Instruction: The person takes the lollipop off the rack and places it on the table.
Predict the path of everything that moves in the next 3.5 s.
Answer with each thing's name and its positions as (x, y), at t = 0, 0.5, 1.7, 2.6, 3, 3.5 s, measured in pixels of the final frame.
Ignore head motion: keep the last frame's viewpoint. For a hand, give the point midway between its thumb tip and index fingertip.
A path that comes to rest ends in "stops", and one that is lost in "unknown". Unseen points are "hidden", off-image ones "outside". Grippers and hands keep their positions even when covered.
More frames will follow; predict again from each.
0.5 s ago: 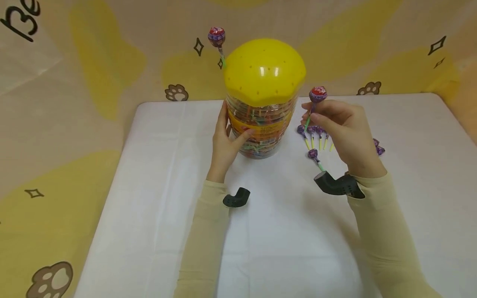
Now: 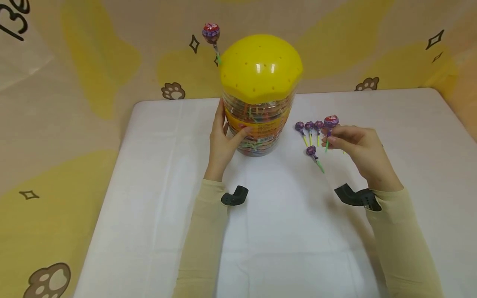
purple lollipop with green stick: (329, 131) (330, 151) (322, 155) stops
right hand: (324, 137) (329, 154) (324, 160) (323, 160) (325, 148) (316, 128)

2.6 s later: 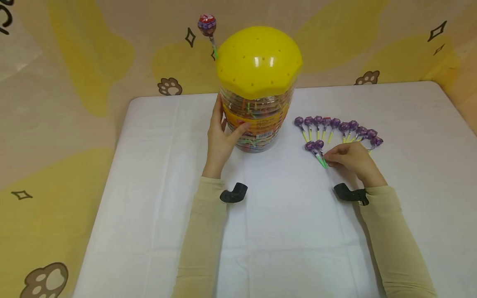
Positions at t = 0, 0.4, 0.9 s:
right hand: (323, 157) (325, 144) (316, 124)

